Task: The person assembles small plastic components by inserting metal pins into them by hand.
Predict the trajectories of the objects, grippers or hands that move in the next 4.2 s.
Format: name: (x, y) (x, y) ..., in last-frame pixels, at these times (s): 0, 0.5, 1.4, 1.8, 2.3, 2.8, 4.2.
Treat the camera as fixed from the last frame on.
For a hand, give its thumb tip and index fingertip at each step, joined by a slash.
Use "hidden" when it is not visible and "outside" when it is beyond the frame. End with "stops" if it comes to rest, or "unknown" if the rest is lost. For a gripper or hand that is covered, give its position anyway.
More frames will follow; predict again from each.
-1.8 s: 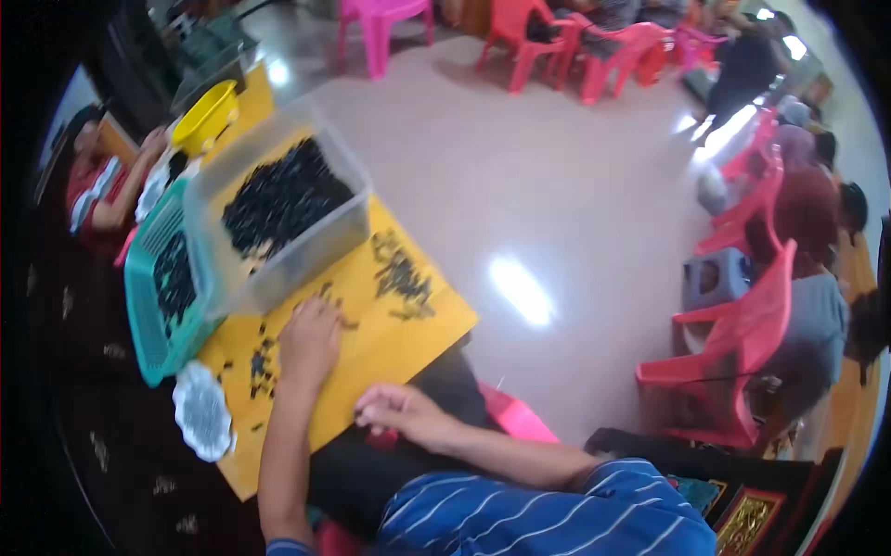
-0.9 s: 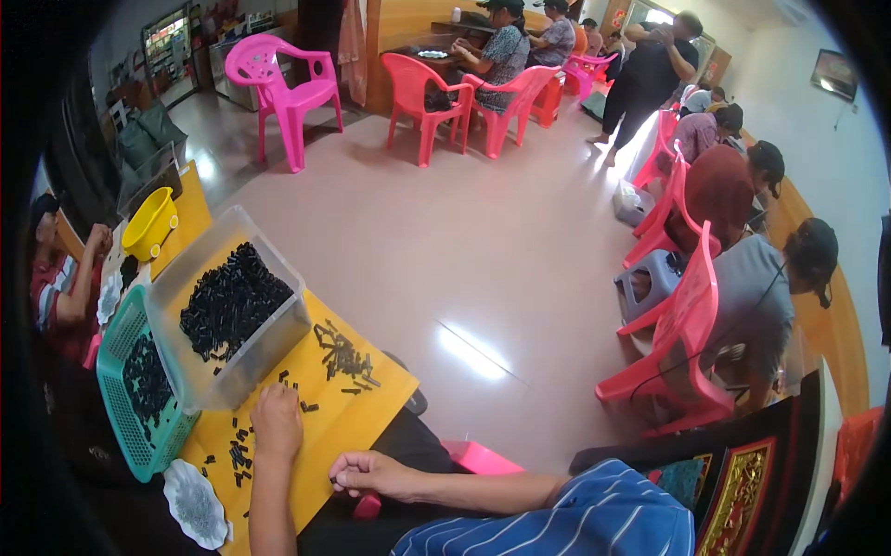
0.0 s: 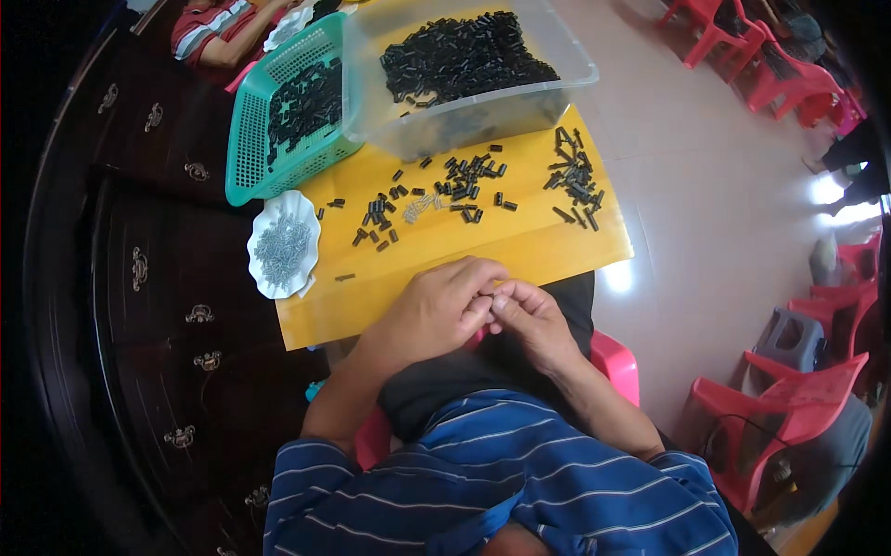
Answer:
black plastic sleeve: hidden (489, 308) (491, 298) (496, 296) (505, 287) stops
black plastic plunger: hidden hidden (481, 295) (489, 293) (498, 282) (503, 275) hidden
left hand: (488, 300)/(499, 275) (486, 310)/(501, 288) (473, 295)/(474, 290) (478, 296)/(478, 286) (488, 286)/(489, 281) (494, 296)/(500, 266) (501, 299)/(504, 278)
right hand: (499, 298)/(488, 300) (497, 305)/(485, 311) (499, 302)/(495, 294) (501, 302)/(502, 295) (511, 296)/(512, 285) (510, 291)/(500, 282) (519, 284)/(504, 284)

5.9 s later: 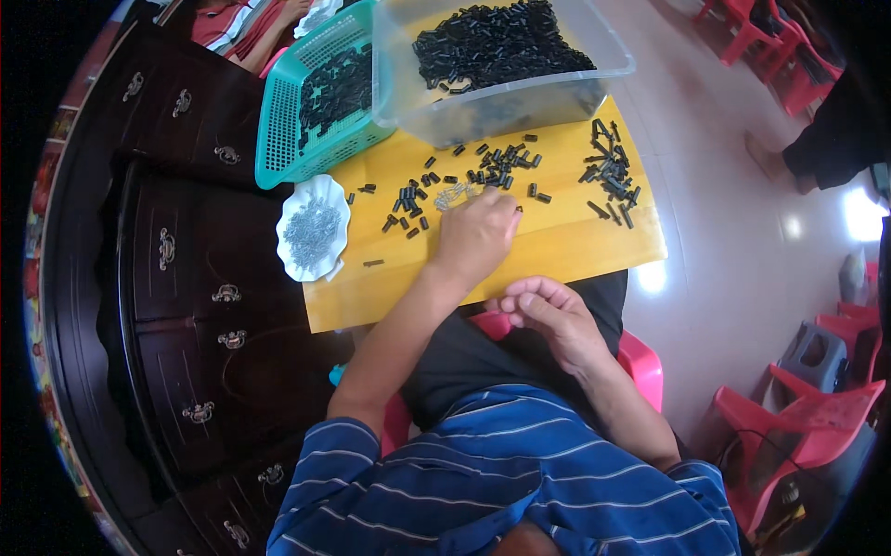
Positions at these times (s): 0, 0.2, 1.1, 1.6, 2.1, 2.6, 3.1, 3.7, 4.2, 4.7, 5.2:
black plastic sleeve: (518, 208) (520, 221) (532, 291) (533, 281) (525, 283) (522, 286) (520, 289) (525, 284) (520, 289) (517, 296) (521, 290)
black plastic plunger: hidden hidden hidden hidden hidden hidden hidden (512, 217) (511, 283) (508, 294) (514, 287)
left hand: (517, 217)/(511, 212) (528, 246)/(524, 240) (479, 200)/(479, 191) (474, 207)/(471, 202) (506, 277)/(509, 262) (510, 293)/(516, 271) (504, 205)/(506, 196) (506, 220)/(505, 216) (505, 290)/(507, 275) (501, 295)/(507, 283) (508, 291)/(520, 269)
right hand: (524, 295)/(510, 290) (548, 276)/(535, 270) (541, 283)/(535, 283) (539, 282)/(529, 277) (531, 287)/(523, 277) (525, 296)/(519, 286) (528, 293)/(519, 285) (530, 289)/(521, 282) (523, 296)/(520, 284) stops

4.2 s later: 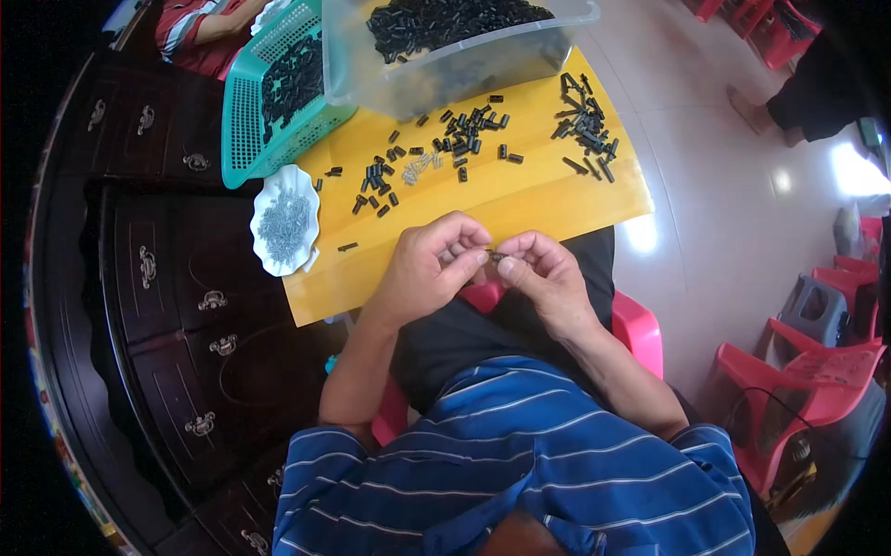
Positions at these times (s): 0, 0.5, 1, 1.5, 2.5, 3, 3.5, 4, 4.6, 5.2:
black plastic sleeve: (462, 175) (462, 175) (462, 175) (462, 175) (462, 175) (462, 175) (462, 175) (480, 197) (520, 244) hidden
left hand: (483, 259)/(484, 244) (480, 265)/(485, 252) (487, 261)/(497, 236) (500, 262)/(504, 221) (508, 266)/(515, 235) (318, 170)/(312, 144) (462, 188)/(448, 180) (477, 204)/(468, 201) (482, 208)/(478, 196) (462, 170)/(457, 163)
right hand: (504, 264)/(500, 252) (497, 271)/(496, 261) (501, 265)/(497, 256) (513, 252)/(503, 245) (522, 247)/(506, 252) (502, 267)/(484, 268) unknown

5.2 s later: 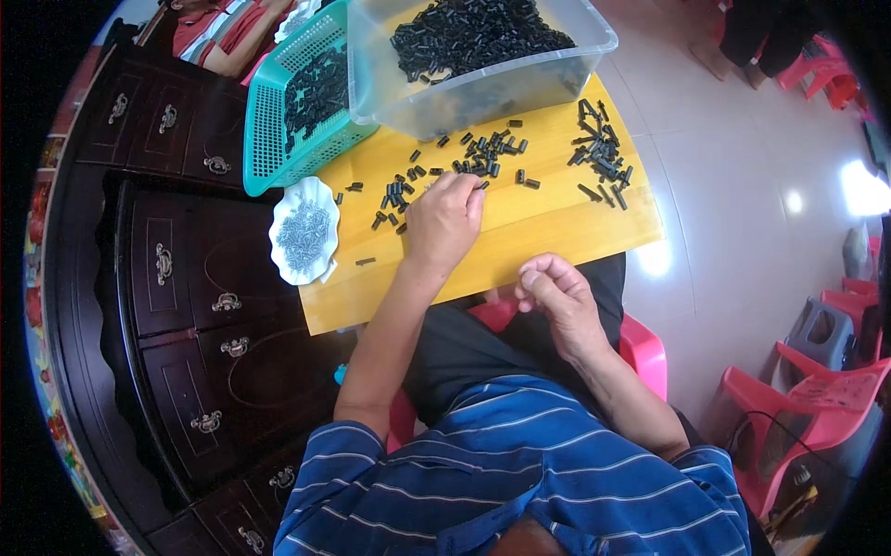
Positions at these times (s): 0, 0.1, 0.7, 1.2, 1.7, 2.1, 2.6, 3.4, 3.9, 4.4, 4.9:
black plastic sleeve: hidden hidden hidden hidden (514, 274) (521, 273) (532, 268) (531, 272) (535, 272) (516, 271) (518, 269)
black plastic plunger: (484, 185) (484, 185) (484, 185) (484, 185) (484, 185) (484, 185) (484, 185) (484, 185) (505, 212) (503, 267) (506, 263)
small metal spring: hidden hidden hidden hidden (497, 255) (513, 265) (528, 265) hidden hidden hidden hidden
left hand: (479, 192)/(475, 185) (479, 192)/(475, 186) (482, 194)/(479, 184) (470, 195)/(469, 188) (487, 244)/(491, 246) (504, 258)/(505, 260) (523, 266)/(521, 262) (487, 199)/(480, 182) (492, 215)/(490, 214) (495, 268)/(497, 267) (497, 263)/(499, 262)
right hand: (531, 274)/(524, 275) (529, 276)/(521, 276) (525, 276)/(518, 277) (524, 275)/(516, 276) (522, 280)/(511, 271) (533, 271)/(522, 265) (547, 261)/(537, 266) (544, 266)/(534, 266) (543, 266)/(532, 266) (519, 266)/(511, 267) (522, 265)/(515, 262)

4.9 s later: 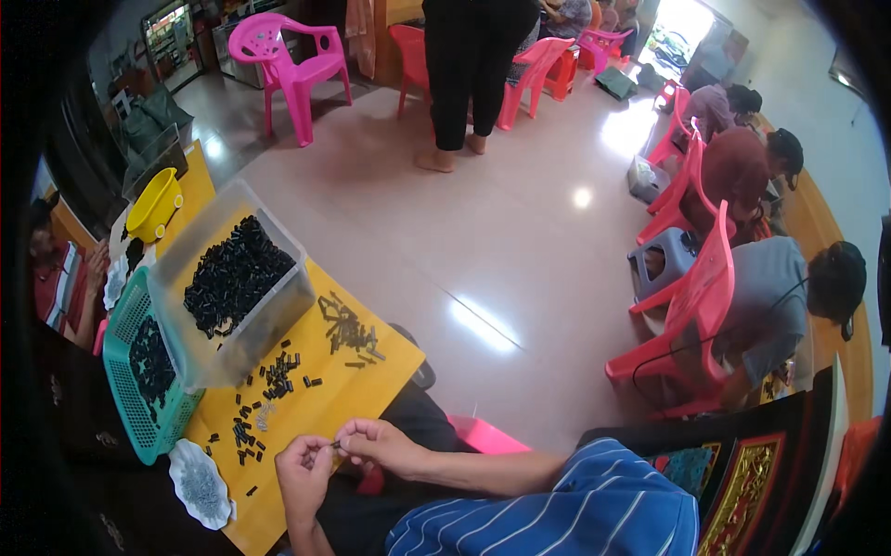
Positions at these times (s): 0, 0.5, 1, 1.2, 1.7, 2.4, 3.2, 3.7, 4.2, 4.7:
left hand: (328, 448)/(328, 446) (324, 454)/(326, 453) (334, 447)/(335, 443) (335, 446)/(335, 437) (329, 443)/(332, 434) (346, 451)/(337, 429) (347, 451)/(342, 431) (348, 466)/(342, 443) (169, 417)/(159, 403) (296, 407)/(284, 391)

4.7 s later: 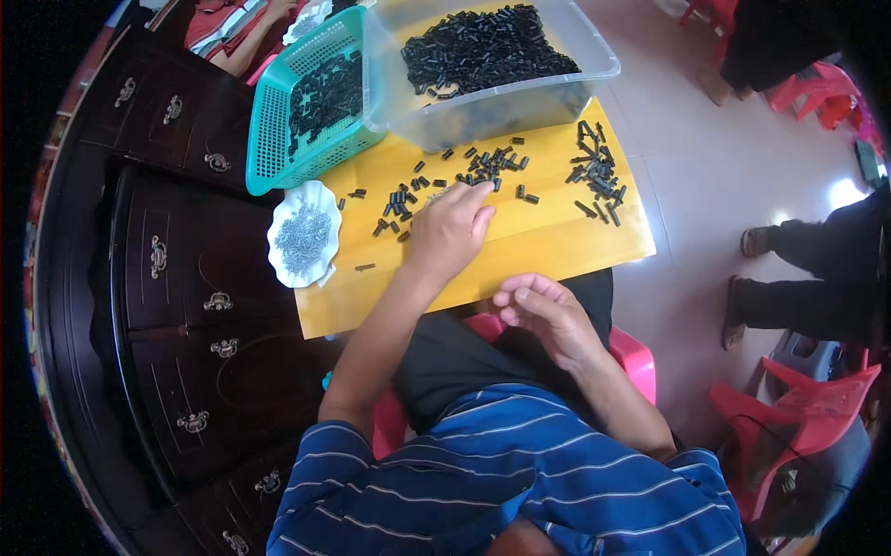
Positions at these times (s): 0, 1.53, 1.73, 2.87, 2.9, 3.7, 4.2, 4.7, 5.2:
left hand: (489, 210)/(488, 186) (509, 287)/(521, 269) (511, 273)/(514, 254) (470, 220)/(470, 202) (471, 220)/(471, 203) (473, 213)/(469, 212) (499, 261)/(504, 252) (511, 277)/(514, 260) (445, 241)/(453, 223)
right hand: (521, 290)/(508, 287) (532, 273)/(521, 277) (546, 275)/(535, 284) (531, 280)/(523, 283) (530, 281)/(523, 283) (528, 284)/(520, 283) stops

